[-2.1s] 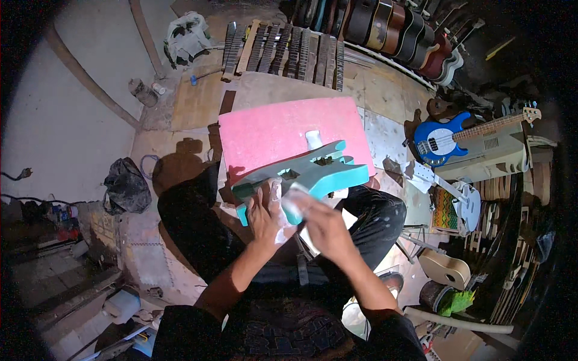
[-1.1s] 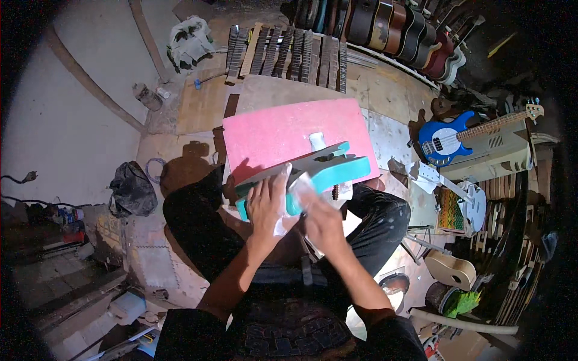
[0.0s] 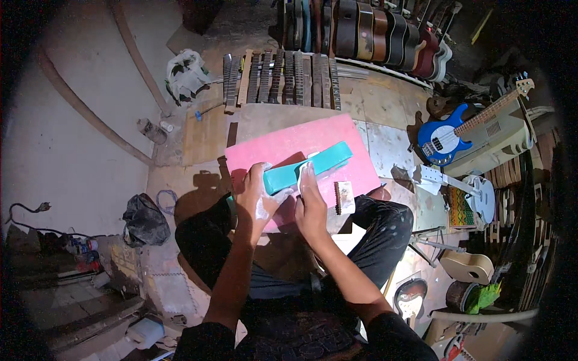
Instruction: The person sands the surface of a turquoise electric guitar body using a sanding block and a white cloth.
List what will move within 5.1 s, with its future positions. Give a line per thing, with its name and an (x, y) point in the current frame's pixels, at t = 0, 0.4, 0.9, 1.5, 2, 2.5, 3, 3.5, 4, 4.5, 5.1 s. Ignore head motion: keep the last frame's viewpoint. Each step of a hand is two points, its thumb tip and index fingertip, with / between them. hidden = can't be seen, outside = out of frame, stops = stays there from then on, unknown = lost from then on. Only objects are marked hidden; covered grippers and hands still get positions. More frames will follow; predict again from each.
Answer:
white sanding pad: (305, 171) (298, 177) (270, 184) (324, 159) (307, 173) (325, 157) (314, 155) (319, 153) (287, 169) (282, 182) (270, 186)
left hand: (284, 188)/(265, 167) (278, 187)/(261, 161) (273, 187)/(257, 159) (284, 189)/(260, 159) (281, 186)/(258, 158) (282, 182)/(259, 155) (278, 179)/(255, 154) (277, 177)/(254, 153) (275, 177)/(254, 155) (278, 185)/(259, 165) (265, 185)/(256, 162)
right hand: (295, 200)/(293, 173) (292, 197)/(291, 172) (278, 205)/(272, 179) (320, 187)/(316, 159) (320, 191)/(309, 168) (321, 185)/(316, 159) (318, 180)/(315, 151) (326, 177)/(320, 148) (290, 192)/(285, 166) (297, 204)/(283, 178) (284, 214)/(271, 182)

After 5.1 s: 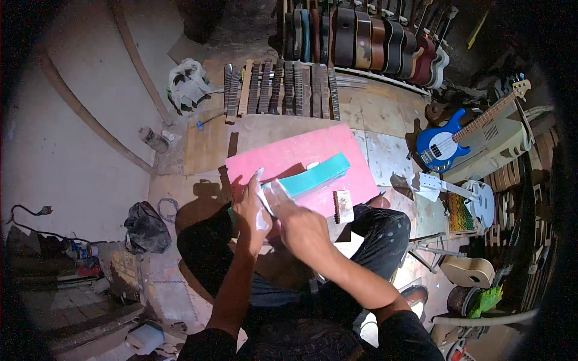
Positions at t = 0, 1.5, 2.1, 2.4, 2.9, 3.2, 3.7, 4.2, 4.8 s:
white sanding pad: (271, 195) (339, 166) (337, 167) (348, 167) (337, 174) (333, 172) (301, 192) (291, 199) (290, 199)
left hand: (267, 195)/(258, 172) (292, 202)/(269, 182) (290, 205)/(269, 186) (291, 206)/(268, 189) (291, 207)/(268, 193) (290, 204)/(267, 188) (291, 205)/(269, 190) (290, 207)/(271, 192) (289, 206)/(271, 195)
right hand: (285, 222)/(272, 191) (343, 192)/(334, 167) (345, 194)/(338, 170) (352, 193)/(347, 169) (347, 196)/(343, 172) (340, 195)/(332, 169) (311, 218)/(300, 187) (306, 218)/(294, 195) (303, 225)/(287, 195)

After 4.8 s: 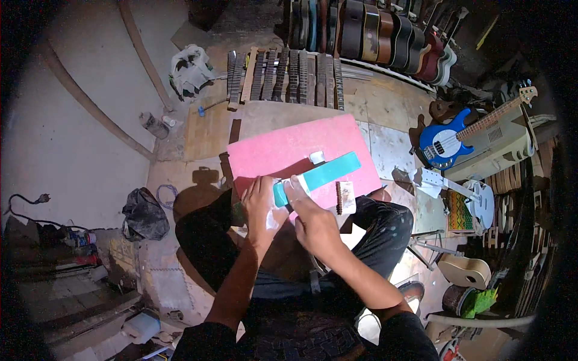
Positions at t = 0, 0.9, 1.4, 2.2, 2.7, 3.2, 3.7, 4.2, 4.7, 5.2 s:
white sanding pad: (294, 187) (283, 195) (307, 178) (338, 165) (351, 161) (357, 158) (312, 177) (283, 195) (303, 178) (292, 188)
right hand: (306, 215)/(291, 183) (300, 213)/(284, 189) (310, 203)/(298, 180) (347, 190)/(339, 165) (358, 185)/(355, 160) (360, 186)/(357, 161) (318, 203)/(307, 175) (300, 213)/(284, 190) (308, 203)/(295, 179) (307, 208)/(292, 186)

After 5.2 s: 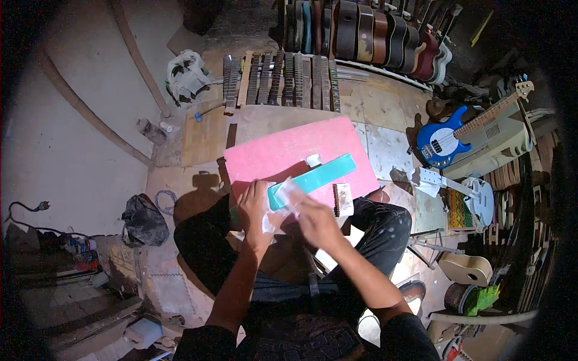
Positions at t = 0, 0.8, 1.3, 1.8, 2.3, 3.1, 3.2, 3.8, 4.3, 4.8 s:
turquoise electric guitar body: (301, 184) (299, 179) (294, 175) (281, 174) (288, 172) (293, 186) (303, 197) (305, 216) stops
white sanding pad: (287, 192) (361, 168) (330, 171) (353, 175) (335, 167) (353, 178) (370, 180) (335, 221) (310, 249) (342, 206)
left hand: (292, 199)/(271, 186) (296, 195)/(270, 179) (283, 183)/(266, 158) (349, 181)/(347, 142) (296, 186)/(275, 153) (287, 211)/(260, 184) (284, 223)/(270, 198) (292, 264)/(293, 233) stops
right hand: (303, 211)/(288, 190) (360, 183)/(357, 166) (332, 190)/(329, 165) (329, 188)/(324, 171) (334, 188)/(330, 163) (349, 190)/(345, 175) (361, 189)/(360, 180) (356, 240)/(335, 223) (334, 257)/(313, 247) (355, 225)/(341, 215)

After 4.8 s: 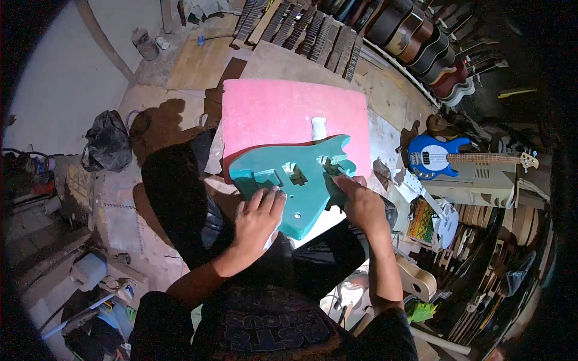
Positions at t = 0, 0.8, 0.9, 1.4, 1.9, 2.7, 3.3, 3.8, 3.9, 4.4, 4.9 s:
turquoise electric guitar body: (298, 181) (298, 179) (297, 179) (297, 181) (297, 179) (302, 176) (301, 171) (300, 163) (300, 160) (304, 153) (299, 155)
white sanding pad: (339, 180) (359, 187) (364, 184) (379, 188) (369, 182) (328, 196) (370, 186) (325, 208) (322, 199) (296, 172) (333, 152)
left hand: (271, 226)/(281, 195) (267, 221)/(279, 188) (266, 222)/(278, 189) (266, 222)/(279, 191) (266, 221)/(279, 190) (263, 213)/(275, 185) (264, 207)/(274, 179) (265, 183)/(269, 158) (264, 177)/(268, 153) (265, 168)/(265, 142) (263, 166)/(264, 143)
right hand: (346, 205)/(334, 189) (356, 212)/(356, 181) (359, 215)/(359, 183) (370, 212)/(362, 184) (365, 210)/(360, 181) (333, 224)/(332, 182) (357, 209)/(373, 176) (332, 222)/(331, 200) (325, 219)/(327, 192) (305, 197)/(298, 166) (340, 178)/(336, 153)

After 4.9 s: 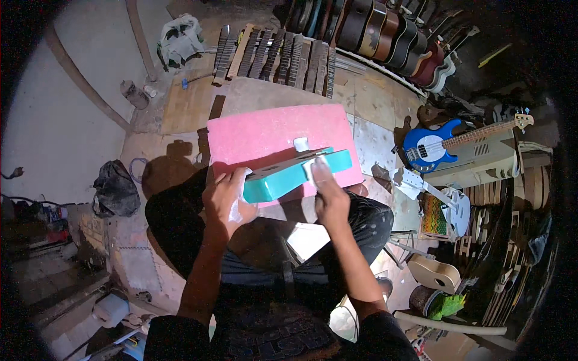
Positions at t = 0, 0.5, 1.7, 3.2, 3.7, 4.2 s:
turquoise electric guitar body: (282, 178) (278, 175) (278, 126) (310, 167) (300, 171) (296, 169)
white sanding pad: (315, 169) (340, 177) (342, 171) (328, 190) (347, 169) (342, 182)
left hand: (251, 194)/(247, 173) (254, 192)/(222, 171) (272, 131)/(242, 98) (309, 203)/(304, 162) (312, 207)/(311, 166) (309, 208)/(310, 165)
right hand: (327, 192)/(317, 169) (335, 181)/(339, 165) (338, 177)/(341, 166) (336, 228)/(322, 203) (351, 209)/(341, 178) (352, 216)/(338, 188)

